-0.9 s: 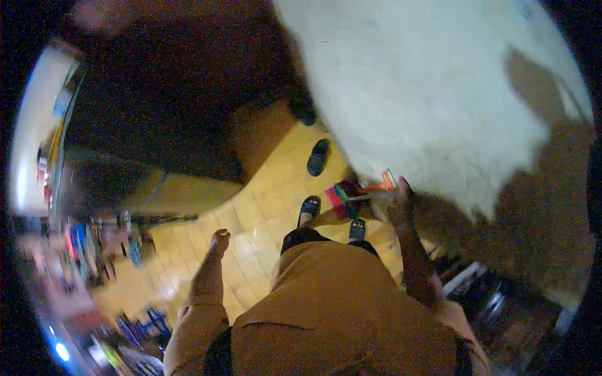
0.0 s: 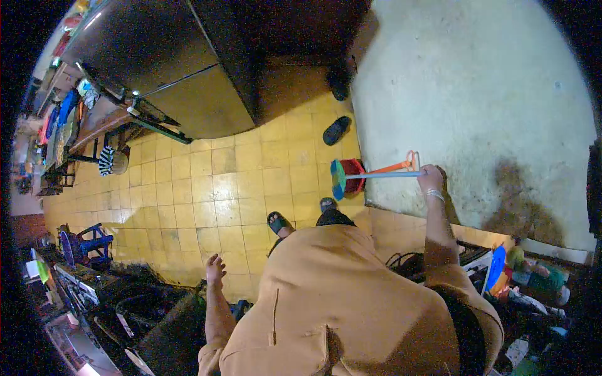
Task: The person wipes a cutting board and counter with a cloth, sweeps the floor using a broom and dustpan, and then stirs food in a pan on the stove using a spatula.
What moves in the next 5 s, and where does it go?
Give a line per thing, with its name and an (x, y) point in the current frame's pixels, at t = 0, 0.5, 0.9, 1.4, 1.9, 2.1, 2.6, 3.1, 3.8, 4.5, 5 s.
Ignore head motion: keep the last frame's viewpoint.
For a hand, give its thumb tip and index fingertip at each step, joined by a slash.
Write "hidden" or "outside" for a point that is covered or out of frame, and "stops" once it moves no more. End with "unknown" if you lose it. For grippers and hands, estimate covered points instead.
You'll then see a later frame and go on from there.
long-handled metal spatula: hidden hidden hidden hidden (76, 285) (76, 285) (76, 285) (76, 285) (65, 289) (98, 343) (107, 348)
left hand: (220, 259)/(218, 254) (265, 283)/(263, 279) (231, 280)/(232, 278) (187, 288)/(189, 286) (176, 281)/(179, 279) (147, 271)/(147, 269) (116, 279)/(119, 279) (115, 269)/(118, 269) (102, 251)/(106, 252) (129, 271)/(133, 271) (127, 251)/(128, 250)
right hand: (423, 170)/(423, 170) (415, 173)/(420, 167) (347, 162)/(350, 159) (229, 172)/(232, 174) (135, 167)/(137, 165) (96, 191)/(97, 189) (96, 194)/(97, 191) (84, 246)/(84, 243) (67, 283)/(68, 282) (82, 323)/(85, 330) (91, 329)/(94, 335)

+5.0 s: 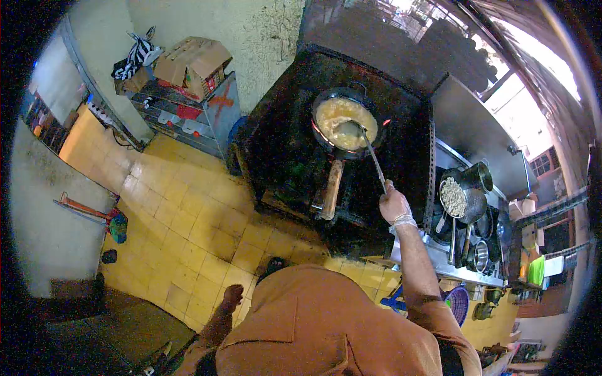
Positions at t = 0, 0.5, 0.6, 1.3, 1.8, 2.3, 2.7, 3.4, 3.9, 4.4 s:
long-handled metal spatula: (371, 152) (375, 139) (373, 135) (370, 132) (376, 144) (374, 142) (371, 140) (378, 122) (371, 139) (378, 143)
left hand: (242, 286)/(244, 286) (330, 207)/(330, 207) stops
right hand: (387, 197)/(391, 183) (388, 181)/(391, 168) (387, 174)/(390, 162) (381, 159)/(381, 163) (393, 175)/(389, 176) (388, 181)/(390, 178) (384, 174)/(386, 171) (396, 157)/(397, 153) (387, 155)/(387, 162) (399, 178)/(398, 179)

